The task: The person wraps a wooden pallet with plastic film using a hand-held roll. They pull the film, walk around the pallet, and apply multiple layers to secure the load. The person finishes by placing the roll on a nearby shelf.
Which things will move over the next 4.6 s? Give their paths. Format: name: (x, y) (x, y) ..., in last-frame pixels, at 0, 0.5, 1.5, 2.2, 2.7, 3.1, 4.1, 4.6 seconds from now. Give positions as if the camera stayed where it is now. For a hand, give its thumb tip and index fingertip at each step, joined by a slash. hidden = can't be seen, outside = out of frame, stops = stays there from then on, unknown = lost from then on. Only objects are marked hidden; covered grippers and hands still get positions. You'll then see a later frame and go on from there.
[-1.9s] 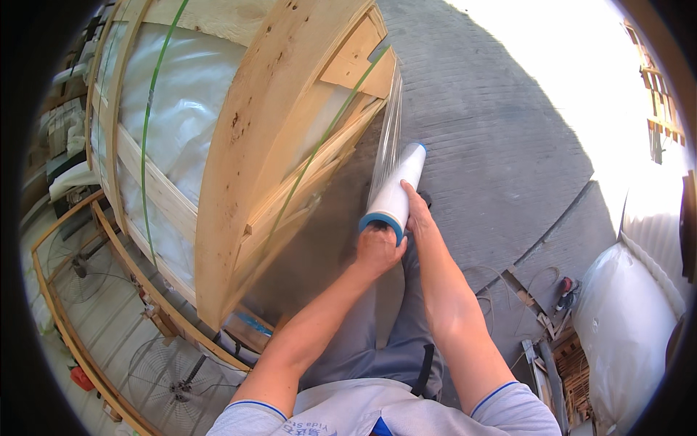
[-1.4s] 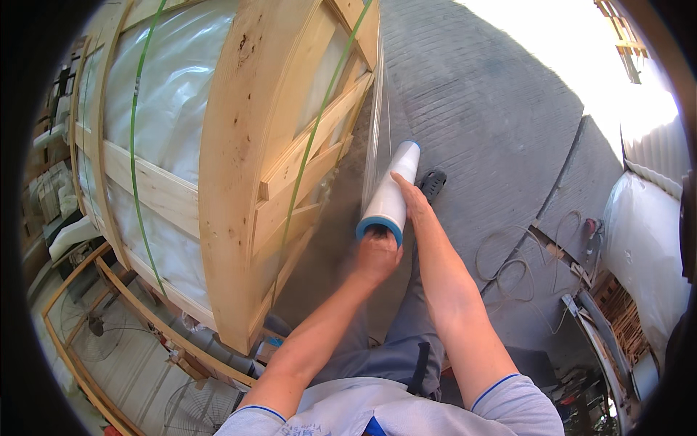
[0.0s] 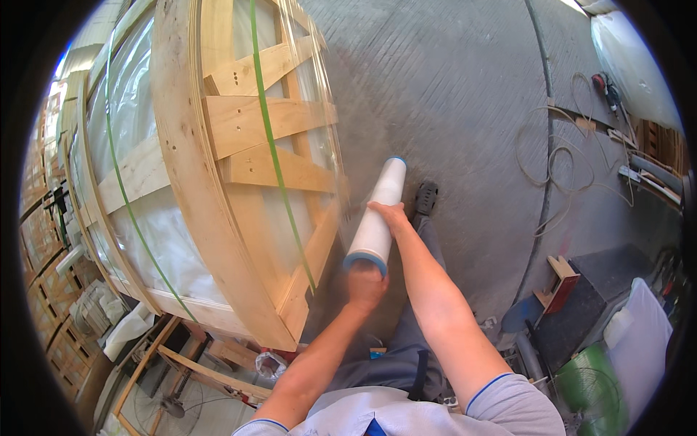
stretch film roll with blue end caps: (379, 215) (356, 241) (324, 268) (301, 249) (268, 301) (250, 341) (185, 327) (163, 326)
left hand: (385, 269)/(375, 266) (348, 295)/(338, 293) (293, 296)/(294, 291) (278, 297)/(287, 290) (219, 313)/(217, 311) (192, 345)/(195, 345) (133, 311)/(137, 308) (116, 313)/(121, 312)
right hand: (376, 198)/(391, 206) (358, 235)/(367, 243) (335, 273)/(332, 270) (366, 225)/(359, 220) (338, 304)/(330, 297) (326, 349)/(318, 341) (251, 361)/(254, 354) (221, 357)/(220, 346)

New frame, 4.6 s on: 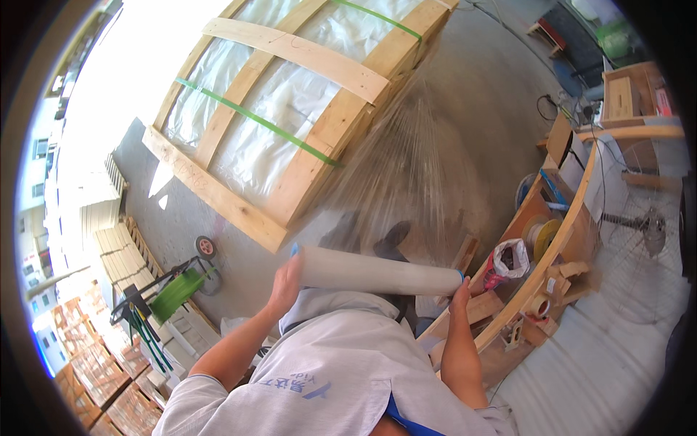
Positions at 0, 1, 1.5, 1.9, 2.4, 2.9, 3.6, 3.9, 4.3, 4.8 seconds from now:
stretch film roll with blue end caps: (378, 274) (282, 286) (245, 259) (221, 244) (186, 234) (161, 199) (160, 145) (177, 118) (182, 93) (185, 58)
left hand: (294, 261)/(301, 269) (219, 253)/(228, 250) (206, 215)/(209, 217) (190, 196)/(196, 194) (160, 188)/(168, 186) (142, 156)/(145, 157) (143, 115)/(151, 114) (164, 88)/(170, 85) (180, 67)/(183, 62) (200, 30)/(205, 32)
right hand: (468, 276)/(455, 279) (354, 316)/(344, 314) (294, 312)/(288, 307) (256, 305)/(257, 299) (212, 296)/(217, 293) (180, 265)/(184, 264) (172, 198)/(173, 191) (178, 168)/(178, 157) (170, 133)/(176, 122) (158, 96)/(167, 90)

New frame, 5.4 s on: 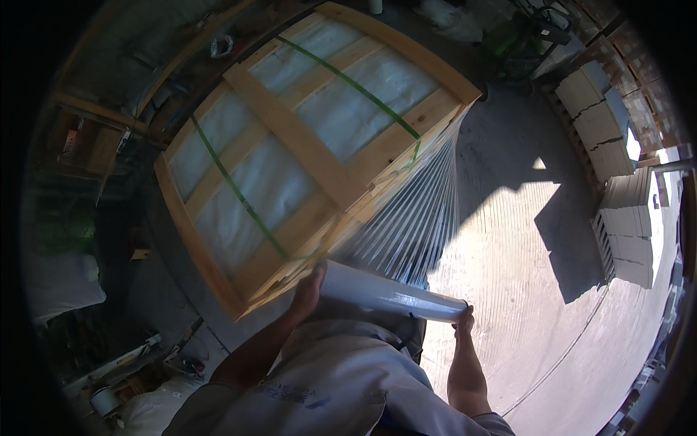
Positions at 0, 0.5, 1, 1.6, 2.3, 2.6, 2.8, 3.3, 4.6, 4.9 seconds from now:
stretch film roll with blue end caps: (392, 294) (333, 343) (271, 346) (226, 299) (183, 285) (173, 268) (168, 247) (158, 197) (204, 97) (214, 73)
left hand: (318, 271)/(321, 273) (261, 320)/(266, 323) (211, 330)/(212, 331) (186, 282)/(187, 280) (156, 242)/(158, 244) (149, 222)/(152, 224) (151, 199)/(154, 201) (148, 155)/(151, 155) (212, 73)/(216, 70) (224, 47)/(228, 47)
right hand: (473, 304)/(457, 310) (416, 355)/(401, 357) (344, 360)/(331, 361) (279, 338)/(270, 333) (217, 340)/(213, 331) (199, 326)/(198, 319) (185, 308)/(186, 300) (163, 256)/(164, 249) (180, 130)/(186, 126) (185, 104)/(192, 99)

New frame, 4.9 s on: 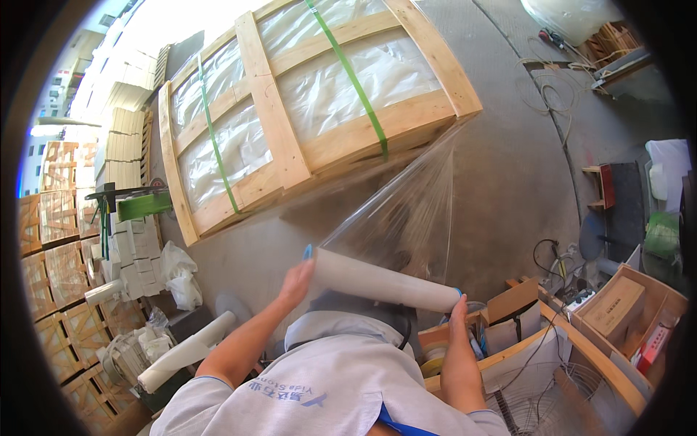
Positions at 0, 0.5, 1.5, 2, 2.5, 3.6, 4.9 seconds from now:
stretch film roll with blue end caps: (383, 283) (317, 284) (228, 280) (201, 241) (180, 217) (168, 156) (206, 64)
left hand: (309, 262)/(313, 270) (250, 248)/(252, 255) (180, 253)/(184, 252) (166, 215)/(165, 212) (156, 185)/(159, 180) (157, 122)/(161, 120) (186, 48)/(189, 51)
right hand: (465, 292)/(454, 300) (403, 319)/(394, 318) (290, 318)/(283, 318) (244, 288)/(238, 282) (206, 268)/(206, 263) (167, 212)/(171, 214) (205, 99)/(212, 90)

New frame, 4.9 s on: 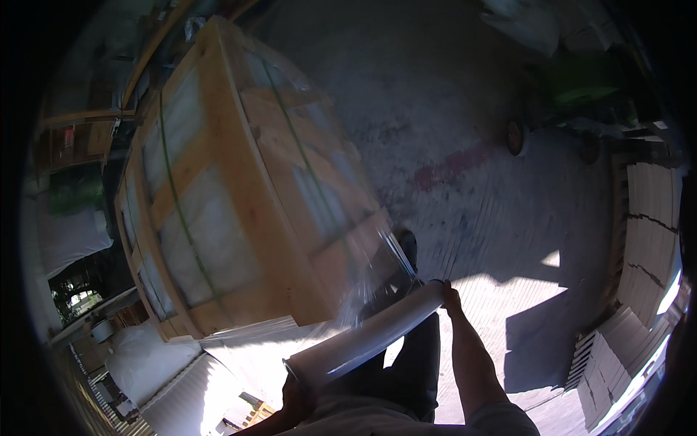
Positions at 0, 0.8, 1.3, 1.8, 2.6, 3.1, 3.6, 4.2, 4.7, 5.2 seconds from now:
stretch film roll with blue end caps: (368, 337) (326, 369) (251, 363) (178, 370) (135, 313) (163, 290) (192, 267) (182, 266) (193, 273) (171, 291)
left hand: (317, 383)/(315, 372) (243, 381)/(242, 367) (161, 352)/(175, 344) (114, 318)/(127, 314) (109, 266)/(117, 261) (140, 241)/(149, 242) (181, 236)/(187, 230) (175, 238)/(181, 234) (173, 240)/(178, 233) (156, 241)/(160, 231)
right hand: (446, 279)/(437, 292) (426, 359)/(416, 355) (343, 399)/(346, 383) (249, 428)/(260, 412) (166, 365)/(171, 356) (187, 334)/(190, 326) (198, 307)/(202, 308) (191, 300)/(194, 292) (223, 322)/(229, 319) (189, 337)/(195, 335)

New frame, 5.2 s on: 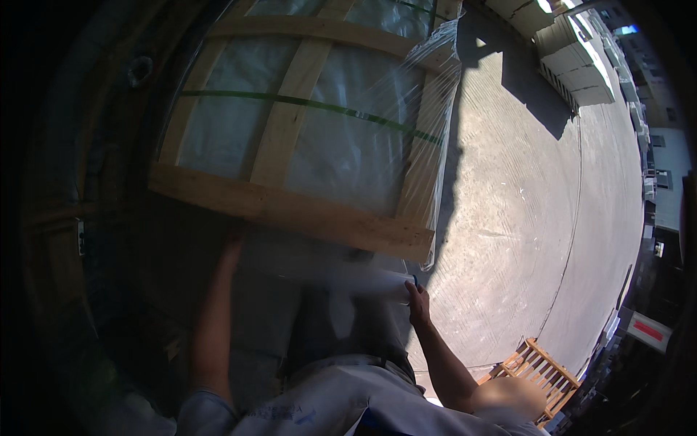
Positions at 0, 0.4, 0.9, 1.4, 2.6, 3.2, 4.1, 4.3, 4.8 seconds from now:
stretch film roll with blue end caps: (325, 267) (327, 266) (352, 197) (410, 34) (406, 4) (411, 1) (387, 9) (390, 13) (406, 13)
left hand: (243, 235)/(236, 226) (216, 222)/(213, 219) (236, 143)/(234, 149) outside/(300, 2) outside outside outside outside outside
right hand: (409, 284)/(406, 286) (437, 279)/(436, 280) (478, 208)/(475, 217) (518, 61)/(504, 71) (412, 200)/(429, 204) (421, 221)/(394, 236) (497, 220)/(489, 227) (505, 188)/(497, 195) (526, 135)/(522, 143)

